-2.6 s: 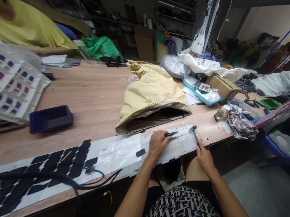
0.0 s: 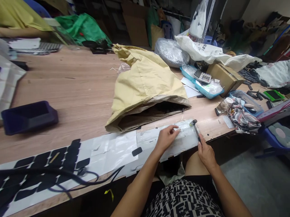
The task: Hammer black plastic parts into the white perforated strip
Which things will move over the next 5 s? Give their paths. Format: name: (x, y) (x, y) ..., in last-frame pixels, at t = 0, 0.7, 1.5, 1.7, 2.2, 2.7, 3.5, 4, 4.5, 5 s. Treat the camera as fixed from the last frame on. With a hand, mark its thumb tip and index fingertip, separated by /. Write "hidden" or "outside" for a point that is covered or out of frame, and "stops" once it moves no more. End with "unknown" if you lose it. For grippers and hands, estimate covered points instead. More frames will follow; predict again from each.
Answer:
small hammer: (197, 132) (197, 132) (195, 135) (190, 137) (184, 141) (200, 133) (197, 134) (199, 134) (200, 134) (201, 136)
black plastic part: hidden (182, 112) (175, 133) (174, 134) (173, 133) (175, 133) hidden hidden hidden hidden
black plastic part: hidden hidden hidden hidden hidden hidden hidden hidden (173, 117) (176, 139)
left hand: (181, 130)/(180, 129) (182, 115)/(180, 115) (175, 135)/(175, 133) (175, 135)/(175, 132) (175, 135)/(176, 132) (175, 134)/(175, 132) (176, 169)/(176, 165) (175, 107)/(171, 108) (173, 121)/(171, 121) (175, 142)/(175, 139)
right hand: (200, 143)/(200, 134) (200, 144)/(200, 135) (198, 147)/(197, 137) (194, 149)/(193, 138) (191, 153)/(188, 142) (203, 145)/(203, 135) (202, 146)/(201, 135) (202, 144)/(201, 135) (202, 144)/(201, 135) (204, 147)/(205, 138)

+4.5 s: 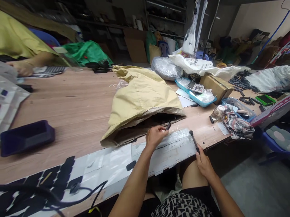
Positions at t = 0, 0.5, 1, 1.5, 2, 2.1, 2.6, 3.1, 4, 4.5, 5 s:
small hammer: (195, 142) (196, 144) (184, 156) (181, 157) (198, 143) (198, 144) (198, 144) (197, 144) (195, 145) (183, 151) (186, 147)
black plastic part: (167, 127) (171, 150) (170, 150) (170, 151) (172, 159) (176, 174) hidden hidden hidden hidden hidden
black plastic part: hidden (179, 124) (179, 124) (179, 124) (179, 124) (179, 124) (179, 124) (180, 124) (172, 145) stops
left hand: (168, 131)/(166, 131) (170, 152)/(170, 149) (171, 152)/(172, 148) (170, 152)/(172, 148) (172, 163)/(173, 159) (174, 175)/(176, 171) (177, 177)/(180, 172) (178, 126)/(180, 126) (171, 147)/(171, 143) stops
right hand: (198, 152)/(197, 143) (200, 155)/(201, 146) (192, 171)/(188, 159) (189, 170)/(186, 159) (201, 156)/(201, 147) (201, 157)/(201, 147) (200, 157)/(200, 147) (200, 157)/(200, 148) (199, 159)/(197, 148) (189, 164)/(187, 153) (192, 161)/(190, 151)

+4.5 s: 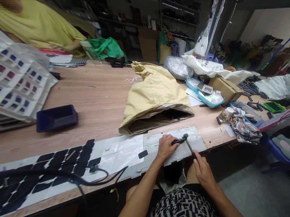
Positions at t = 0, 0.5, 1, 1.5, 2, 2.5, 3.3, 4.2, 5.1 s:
small hammer: (190, 148) (193, 145) (202, 142) (201, 143) (201, 142) (201, 142) (189, 146) (200, 143) (199, 142)
black plastic part: (178, 142) (179, 141) (179, 168) hidden hidden hidden hidden hidden hidden
left hand: (178, 143)/(179, 140) (178, 143)/(179, 140) (178, 169)/(179, 166) (186, 169)/(186, 166) (180, 117)/(176, 120) (174, 143)/(171, 143) (177, 141)/(177, 139) (177, 141)/(176, 139) (177, 130)/(175, 128)
right hand: (196, 160)/(193, 150) (198, 158)/(196, 149) (203, 154)/(203, 155) (203, 154)/(203, 155) (203, 155)/(202, 155) (203, 155)/(203, 155) (194, 158)/(193, 159) (202, 154)/(203, 159) (202, 155)/(202, 159)

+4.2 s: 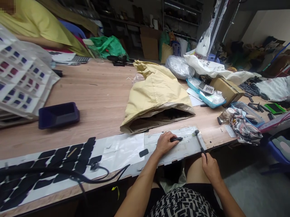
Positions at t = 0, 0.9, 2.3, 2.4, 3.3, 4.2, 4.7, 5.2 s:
small hammer: (200, 143) (200, 143) (199, 143) (198, 145) (186, 147) (202, 141) stops
black plastic part: hidden hidden (175, 140) (175, 140) (175, 140) (178, 173) hidden hidden
left hand: (177, 140)/(177, 139) (177, 130)/(176, 128) (176, 141)/(175, 138) (176, 141)/(175, 139) (176, 140)/(176, 139) (177, 175)/(178, 172) (175, 126)/(173, 126) unknown
right hand: (202, 155)/(203, 159) (202, 155)/(202, 159) (202, 155)/(201, 160) (200, 156)/(200, 161) (192, 158)/(193, 160) (204, 154)/(204, 156) stops

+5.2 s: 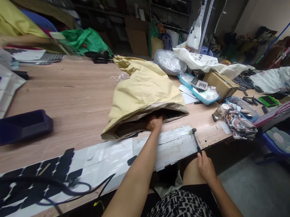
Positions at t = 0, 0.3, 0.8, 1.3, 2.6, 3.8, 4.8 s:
small hammer: (196, 141) (196, 141) (196, 141) (183, 144) (197, 140) (197, 141) (183, 146)
black plastic part: hidden (164, 122) (169, 139) (169, 139) (171, 163) hidden hidden
black plastic part: hidden hidden hidden hidden hidden (162, 127) (167, 140)
right hand: (199, 154)/(199, 156) (199, 154)/(199, 156) (200, 154)/(200, 156) (188, 157)/(188, 159) (199, 154)/(200, 156) (199, 154)/(199, 156) (188, 158)/(189, 159)

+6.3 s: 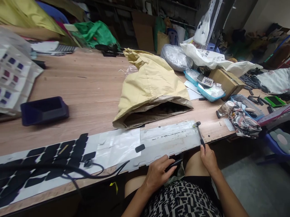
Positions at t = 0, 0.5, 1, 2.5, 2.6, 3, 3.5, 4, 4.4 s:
small hammer: (200, 134) (200, 135) (200, 135) (186, 141) (187, 140) (183, 143) (202, 133) stops
left hand: (175, 164)/(176, 162) (173, 131)/(172, 129) (169, 108)/(165, 110) (174, 136)/(174, 133) (174, 136)/(174, 133) (174, 136)/(174, 133) (175, 138)/(175, 136) (176, 171)/(179, 163) (168, 114)/(166, 113)
right hand: (202, 146)/(202, 148) (202, 146)/(202, 149) (201, 146)/(201, 150) (192, 152)/(193, 156) (192, 152)/(193, 156) (190, 153)/(191, 156) (204, 145)/(204, 148) stops

